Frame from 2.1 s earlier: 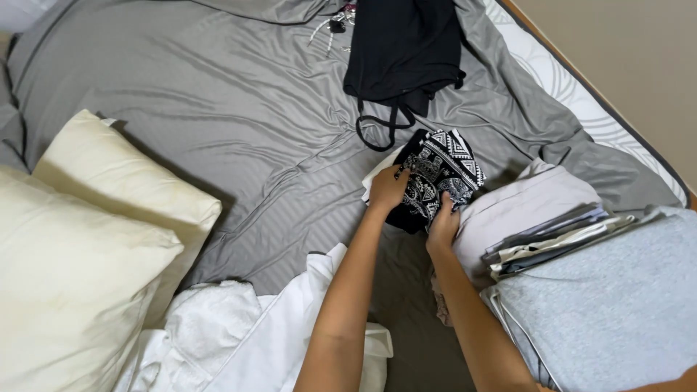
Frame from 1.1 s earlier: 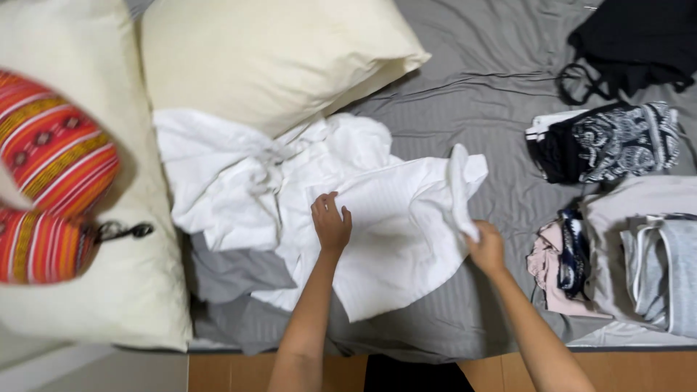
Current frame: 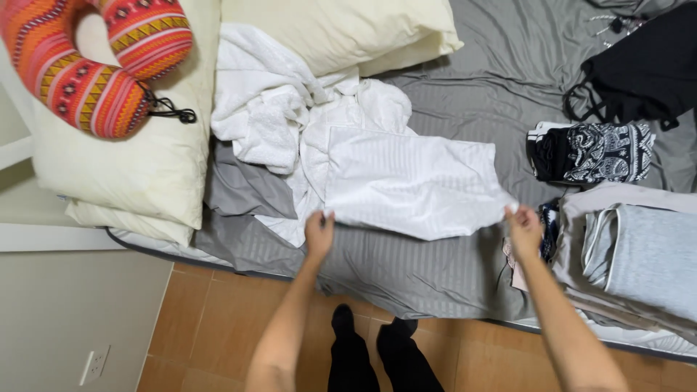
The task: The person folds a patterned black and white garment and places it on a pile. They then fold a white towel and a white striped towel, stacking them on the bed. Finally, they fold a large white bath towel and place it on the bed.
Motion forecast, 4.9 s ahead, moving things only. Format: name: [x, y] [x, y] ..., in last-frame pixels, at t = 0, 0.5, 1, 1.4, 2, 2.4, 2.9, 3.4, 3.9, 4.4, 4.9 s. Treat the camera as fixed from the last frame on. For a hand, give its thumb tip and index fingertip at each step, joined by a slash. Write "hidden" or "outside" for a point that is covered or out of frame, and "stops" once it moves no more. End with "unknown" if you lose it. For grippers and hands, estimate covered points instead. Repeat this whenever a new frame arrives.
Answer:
white striped towel: [416, 185] [503, 105] [495, 117] [479, 105] [460, 160] [495, 79] [419, 177] [418, 198] [423, 178] [416, 185] [408, 192]
left hand: [333, 213]/[326, 218] [267, 19]/[272, 20] outside outside [315, 71]/[316, 78] outside/[267, 4] [318, 201]/[308, 214] [328, 227]/[321, 236] [441, 179]/[449, 160] [413, 128]/[409, 125] [346, 121]/[348, 124]
right hand: [507, 208]/[512, 211] outside outside outside [696, 142]/[688, 135] outside [532, 230]/[535, 226] [504, 267]/[507, 263] [445, 175]/[452, 152] [417, 222]/[449, 209] [454, 227]/[483, 217]

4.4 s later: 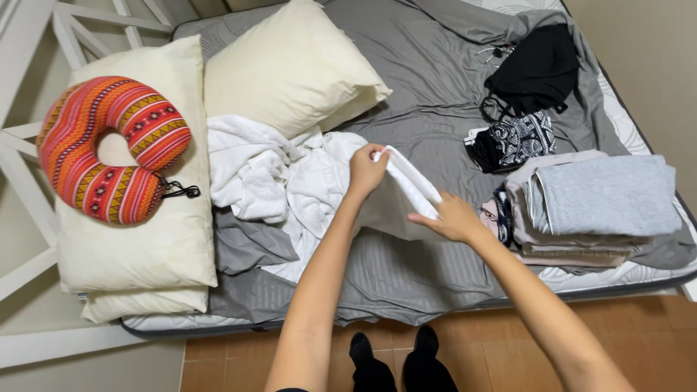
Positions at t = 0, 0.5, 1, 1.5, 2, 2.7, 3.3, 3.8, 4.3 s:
white striped towel: [401, 198] [395, 207] [391, 210] [379, 190] [396, 130] [395, 202] [391, 199] [394, 199] [396, 190]
left hand: [388, 151]/[384, 150] [335, 158]/[337, 161] [335, 190]/[324, 178] [341, 141]/[332, 137] [357, 174]/[354, 171] [366, 211]/[366, 209] [360, 185]/[359, 183] [364, 199]/[365, 199] [369, 190]/[366, 192]
right hand: [411, 219]/[431, 206] [439, 212]/[457, 199] [451, 197]/[451, 165] [440, 148]/[434, 144] [447, 167]/[441, 156] [435, 212]/[433, 209] [422, 195]/[417, 197] [423, 202]/[424, 210] [424, 196]/[427, 202]

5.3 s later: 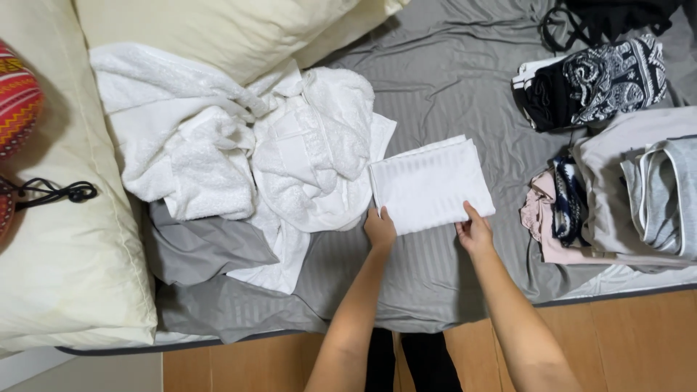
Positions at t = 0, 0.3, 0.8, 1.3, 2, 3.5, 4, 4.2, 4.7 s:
white striped towel: [431, 185] [432, 185] [417, 221] [469, 220] [455, 244] outside outside outside outside
left hand: [385, 207]/[381, 214] [403, 217]/[385, 212] [413, 224]/[409, 203] [443, 197]/[444, 185] [406, 181]/[409, 166] [673, 254]/[671, 228] [669, 214]/[635, 201] [665, 217]/[635, 205] [655, 214]/[632, 205]
right hand: [470, 203]/[477, 199] [463, 198]/[473, 184] [449, 239]/[430, 211] [484, 272]/[459, 245] [529, 255]/[502, 188] outside outside outside outside

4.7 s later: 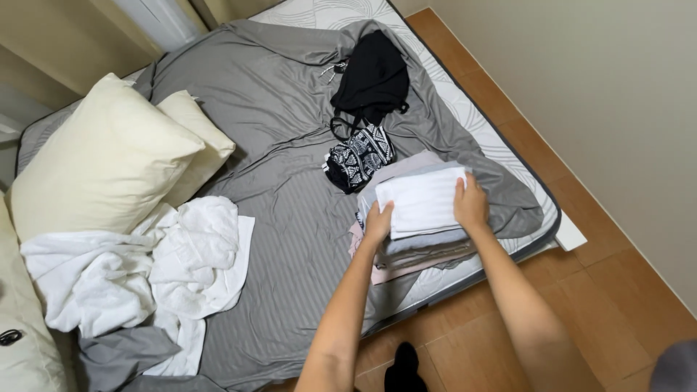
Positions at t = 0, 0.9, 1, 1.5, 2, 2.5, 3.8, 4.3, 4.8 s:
white striped towel: [423, 201] [387, 204] [386, 202] [379, 199] [397, 214] [408, 218] [412, 245] stops
large white bath towel: [142, 265] [142, 265] [142, 265] [142, 265] [142, 265] [142, 265] [142, 265] [142, 265] [159, 248]
left hand: [391, 204]/[390, 202] [378, 209]/[344, 197] [375, 206]/[342, 195] [362, 201]/[334, 194] [383, 209]/[358, 186] [401, 224]/[369, 204] [298, 230]/[271, 215] [156, 294]/[141, 280] [149, 281]/[137, 283]
right hand: [457, 180]/[465, 171] [401, 215]/[420, 185] [400, 210]/[418, 182] [387, 204]/[397, 177] [411, 216]/[425, 178] [419, 222]/[436, 189] [321, 241]/[314, 218] [206, 279]/[197, 263] [174, 273]/[168, 260]

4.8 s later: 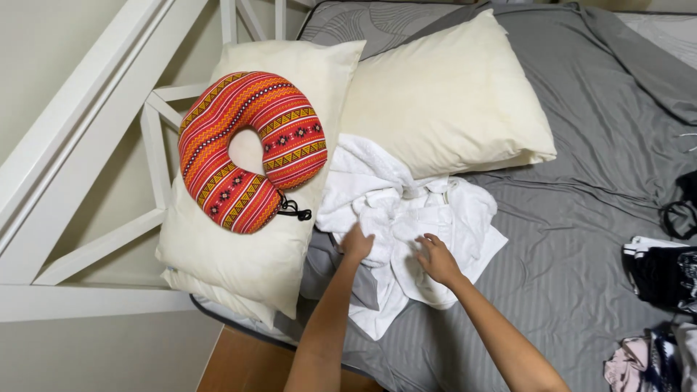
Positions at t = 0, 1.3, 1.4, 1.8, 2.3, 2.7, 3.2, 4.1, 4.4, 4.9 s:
large white bath towel: [397, 212] [528, 297] [542, 301] [508, 331] [594, 305] [515, 300] [491, 320] [535, 338] [495, 348] [504, 352]
left hand: [376, 237]/[361, 227] [406, 266]/[399, 260] [442, 243]/[438, 240] [593, 316]/[575, 299] [459, 266]/[472, 245] [415, 268]/[403, 268] [572, 329]/[548, 284] [526, 257]/[526, 252] [554, 266]/[560, 264] [543, 285]/[557, 272]
right hand: [417, 256]/[417, 239] outside outside [583, 315]/[575, 296] outside [609, 275]/[676, 265] [612, 254]/[612, 235] outside [561, 295]/[560, 293] [574, 309]/[581, 283]

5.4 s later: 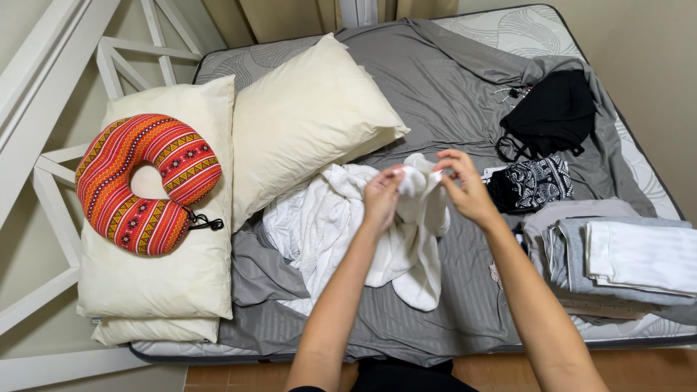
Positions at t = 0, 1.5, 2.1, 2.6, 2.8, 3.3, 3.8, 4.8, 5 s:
large white bath towel: [397, 234] [389, 239] [334, 260] [359, 257] [359, 258] [342, 259] [387, 165] [423, 116] [422, 137]
left hand: [402, 177]/[403, 169] [374, 174]/[377, 165] [226, 180]/[222, 170] [332, 177]/[334, 167] [313, 187]/[314, 178] [241, 188]/[238, 179] [186, 160]/[183, 149] [195, 74]/[182, 67] [209, 94]/[198, 89]
right hand: [441, 177]/[437, 170] [387, 209]/[394, 191] [458, 265]/[469, 272] [361, 222]/[358, 204] [371, 237]/[372, 230] [433, 263]/[437, 256] [569, 130]/[569, 120] outside/[694, 2] [678, 31]/[676, 21]

